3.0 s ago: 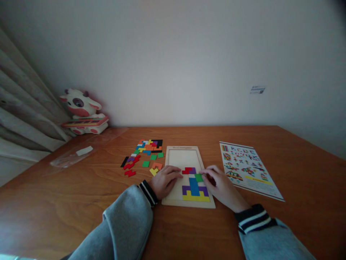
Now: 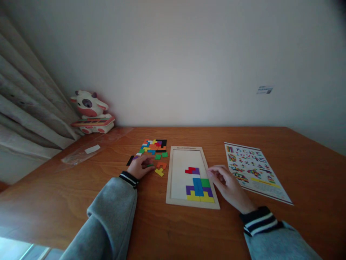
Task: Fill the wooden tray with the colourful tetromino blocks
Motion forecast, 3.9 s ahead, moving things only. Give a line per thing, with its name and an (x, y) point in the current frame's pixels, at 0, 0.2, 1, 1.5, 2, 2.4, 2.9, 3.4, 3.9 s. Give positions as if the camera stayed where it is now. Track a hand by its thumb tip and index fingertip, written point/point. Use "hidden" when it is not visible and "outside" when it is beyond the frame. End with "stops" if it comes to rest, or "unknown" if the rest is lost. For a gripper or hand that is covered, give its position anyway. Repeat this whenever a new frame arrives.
green square block: (151, 165) (165, 162) (204, 174) stops
left hand: (156, 166)/(155, 158) (169, 164)/(165, 160) (190, 178)/(192, 176) (191, 178)/(193, 177) (192, 180)/(195, 179) (192, 179)/(195, 179) (171, 169)/(174, 166) (158, 176)/(159, 168) (162, 176)/(166, 169)
right hand: (211, 173)/(208, 172) (205, 169)/(202, 167) (203, 170)/(200, 171) (203, 171)/(201, 172) (202, 170)/(201, 172) (202, 170)/(201, 172) (207, 166)/(205, 166) stops

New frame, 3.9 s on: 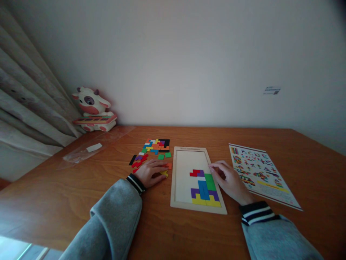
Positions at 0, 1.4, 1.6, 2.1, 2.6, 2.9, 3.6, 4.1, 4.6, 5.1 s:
orange U-shaped block: (169, 165) (167, 167) (167, 172) (181, 174) (189, 181) (190, 182) (193, 182) (195, 182) stops
left hand: (165, 176)/(169, 169) (166, 172)/(169, 166) (170, 174)/(170, 170) (180, 177)/(182, 171) (187, 192)/(192, 188) (188, 193)/(193, 189) (190, 198)/(197, 189) (190, 196)/(197, 188) (193, 202)/(200, 189) (192, 202)/(199, 189)
right hand: (212, 169)/(209, 168) (211, 171)/(208, 170) (211, 171)/(208, 170) (210, 171)/(207, 170) (208, 174)/(201, 170) (199, 181)/(190, 175) (204, 177)/(193, 168) (201, 178)/(193, 170) (202, 178)/(193, 171) (202, 178)/(197, 164)

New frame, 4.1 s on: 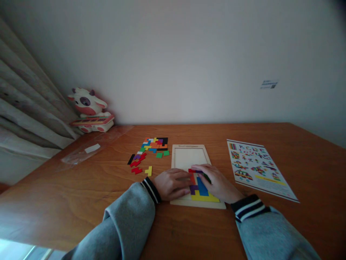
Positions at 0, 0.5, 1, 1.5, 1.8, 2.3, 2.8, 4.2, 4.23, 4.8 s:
yellow T-shaped block: (149, 171) (149, 171) (149, 171) (149, 171) (149, 171) (149, 171) (149, 171) hidden hidden (156, 178)
left hand: (188, 192)/(195, 185) (192, 199)/(198, 186) (190, 198)/(197, 185) (191, 198)/(198, 185) (189, 194)/(197, 182) (181, 181)/(186, 173) (155, 170)/(157, 161) (159, 175)/(161, 171) (159, 175)/(161, 171) (152, 185)/(155, 180)
right hand: (200, 174)/(191, 167) (200, 175)/(191, 168) (200, 174)/(195, 161) (201, 173)/(195, 161) (205, 169)/(199, 160) (210, 165)/(205, 159) (211, 164)/(208, 161) (209, 166)/(207, 160) (209, 166)/(207, 160) (214, 175)/(210, 167)

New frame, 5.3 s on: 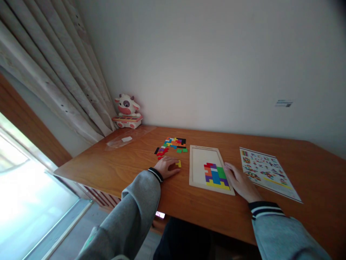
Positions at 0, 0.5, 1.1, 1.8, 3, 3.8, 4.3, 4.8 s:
red Z-shaped block: hidden hidden hidden hidden (173, 158) (176, 158) (175, 157) (190, 155)
red Z-shaped block: (161, 154) (161, 154) hidden hidden (163, 158) (166, 159) stops
left hand: (179, 170)/(180, 163) (185, 167)/(186, 161) (178, 155)/(175, 147) (174, 153)/(169, 146) (171, 164)/(171, 158) (173, 163)/(176, 159) (174, 160)/(175, 159) (187, 155)/(187, 154)
right hand: (225, 169)/(223, 164) (222, 159)/(220, 158) (218, 156)/(218, 154) (226, 158)/(225, 160) (222, 159)/(220, 159) (222, 159)/(220, 159) (223, 158)/(221, 157) (209, 158)/(207, 156)

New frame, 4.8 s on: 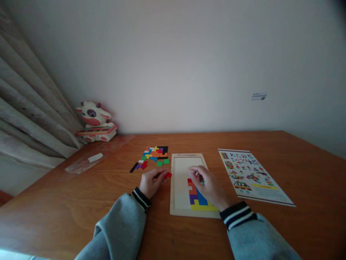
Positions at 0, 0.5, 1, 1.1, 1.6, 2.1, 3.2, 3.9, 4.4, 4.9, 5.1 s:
red Z-shaped block: (168, 176) (199, 166) (209, 165) (208, 164) (212, 166) (213, 168) hidden hidden hidden hidden hidden
red Z-shaped block: (143, 184) (145, 185) (145, 185) (145, 185) (146, 182) (151, 171) stops
green square block: (159, 164) (159, 164) (159, 164) (159, 164) (159, 164) (160, 164) (173, 171) (203, 168) (201, 171) (202, 173) (203, 175)
left hand: (166, 173)/(167, 171) (179, 182)/(183, 177) (178, 187)/(184, 184) (175, 186)/(181, 183) (146, 187)/(147, 175) (159, 168)/(161, 163) (173, 173)/(173, 170) (181, 184)/(185, 181) (189, 199)/(195, 189) stops
right hand: (192, 174)/(189, 171) (204, 167)/(202, 166) (213, 163)/(213, 161) (211, 164)/(212, 160) (211, 167)/(209, 164) (210, 169)/(211, 168) (191, 169)/(189, 167) (204, 168)/(201, 165) (203, 170)/(198, 168) (203, 171)/(200, 170) (204, 172)/(201, 172)

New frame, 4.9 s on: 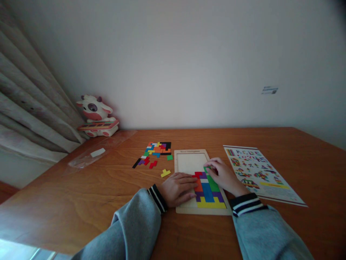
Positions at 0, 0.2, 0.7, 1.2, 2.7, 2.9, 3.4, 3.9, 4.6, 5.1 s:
green square block: (170, 157) (170, 157) (170, 157) (170, 157) (171, 167) stops
black straight block: (166, 154) (166, 154) (166, 154) (166, 154) (176, 156) (195, 165) (195, 168) (199, 169) stops
left hand: (194, 197)/(200, 187) (194, 197)/(200, 187) (194, 196)/(199, 185) (164, 157)/(168, 154) (170, 159)/(174, 158) (186, 169)/(192, 169) (191, 166)/(192, 166) (196, 173)/(198, 173) (185, 172)/(188, 170) (147, 161)/(148, 158)
right hand: (208, 168)/(204, 167) (209, 169)/(205, 169) (204, 169)/(205, 169) (207, 164)/(206, 164) (208, 161)/(207, 161) (202, 163)/(199, 163) (198, 165)/(196, 166) (204, 162)/(201, 164) (210, 162)/(209, 161) (214, 164)/(211, 161)

